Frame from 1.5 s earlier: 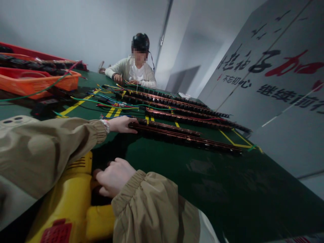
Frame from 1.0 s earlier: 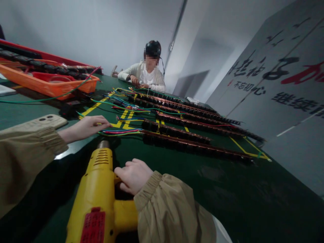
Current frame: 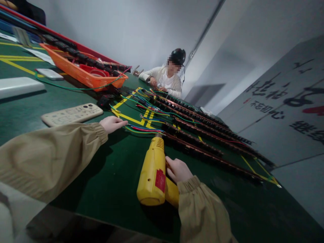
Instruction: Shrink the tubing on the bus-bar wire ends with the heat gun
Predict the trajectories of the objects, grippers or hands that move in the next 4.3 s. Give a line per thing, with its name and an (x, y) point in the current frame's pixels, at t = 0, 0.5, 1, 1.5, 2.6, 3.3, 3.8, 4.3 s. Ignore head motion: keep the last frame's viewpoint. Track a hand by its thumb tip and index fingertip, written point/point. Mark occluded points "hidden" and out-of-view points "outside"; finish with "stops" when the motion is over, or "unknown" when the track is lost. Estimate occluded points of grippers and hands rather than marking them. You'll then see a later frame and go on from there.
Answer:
yellow heat gun: (154, 172) (122, 170) (115, 167) (112, 165) (160, 169) (154, 168) (131, 163) (120, 156)
left hand: (129, 122)/(122, 129) (129, 121)/(122, 128) (128, 121)/(126, 125) (129, 121)/(127, 125) (129, 123)/(121, 130) (129, 123)/(122, 129) (128, 121)/(122, 128) (131, 115)/(128, 120)
right hand: (167, 167)/(165, 165) (138, 162)/(137, 157) (130, 159)/(131, 154) (78, 210)/(126, 156) (146, 195)/(168, 172) (140, 194)/(166, 162) (110, 194)/(143, 156) (100, 185)/(132, 149)

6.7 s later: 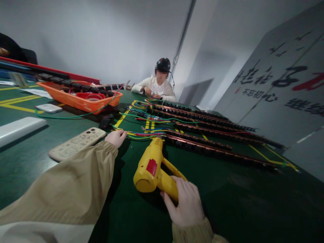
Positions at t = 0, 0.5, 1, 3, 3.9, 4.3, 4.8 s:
yellow heat gun: (151, 165) (120, 175) (119, 176) (125, 175) (149, 167) (157, 163) (149, 165)
right hand: (165, 189)/(168, 179) (144, 205)/(142, 180) (137, 204)/(143, 179) (151, 200)/(151, 177) (170, 187)/(174, 177) (176, 183)/(180, 175) (170, 190)/(172, 176)

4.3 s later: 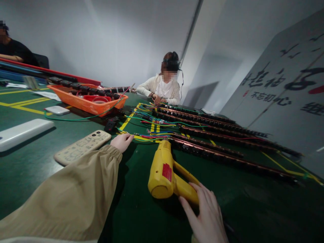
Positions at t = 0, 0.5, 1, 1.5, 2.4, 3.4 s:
yellow heat gun: (164, 170) (154, 171) (133, 180) (132, 183) (166, 170) (127, 184)
right hand: (184, 194)/(188, 184) (178, 201)/(179, 185) (166, 212)/(162, 187) (157, 209)/(162, 187) (187, 195)/(190, 184) (160, 214)/(158, 189)

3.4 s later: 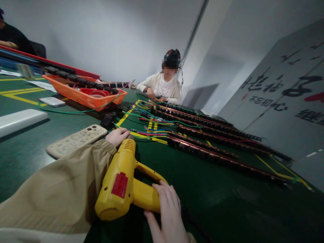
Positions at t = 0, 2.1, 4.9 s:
yellow heat gun: (120, 180) (129, 175) (133, 177)
right hand: (152, 210)/(151, 186) (158, 206)/(158, 185) (161, 204)/(162, 184)

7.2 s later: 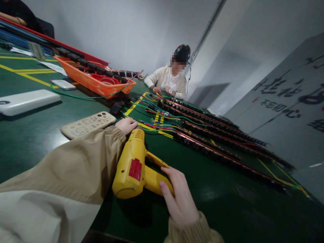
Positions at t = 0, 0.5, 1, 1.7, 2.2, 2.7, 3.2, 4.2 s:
yellow heat gun: (133, 165) (135, 163) (149, 163) (168, 161) (156, 162) (131, 161) (130, 163) (168, 159)
right hand: (162, 179)/(160, 169) (147, 158)/(145, 154) (160, 157)/(160, 156) (179, 156)/(178, 157) (166, 157)/(166, 156) (147, 156)/(147, 152) (147, 156)/(147, 152) (179, 156)/(177, 156)

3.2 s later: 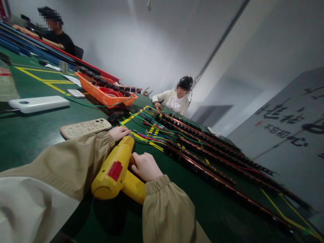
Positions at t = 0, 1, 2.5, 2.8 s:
yellow heat gun: (115, 169) (154, 172) (117, 168) (123, 170)
right hand: (132, 164)/(134, 161) (166, 170)/(165, 170) (133, 164)/(134, 161) (138, 165)/(139, 163)

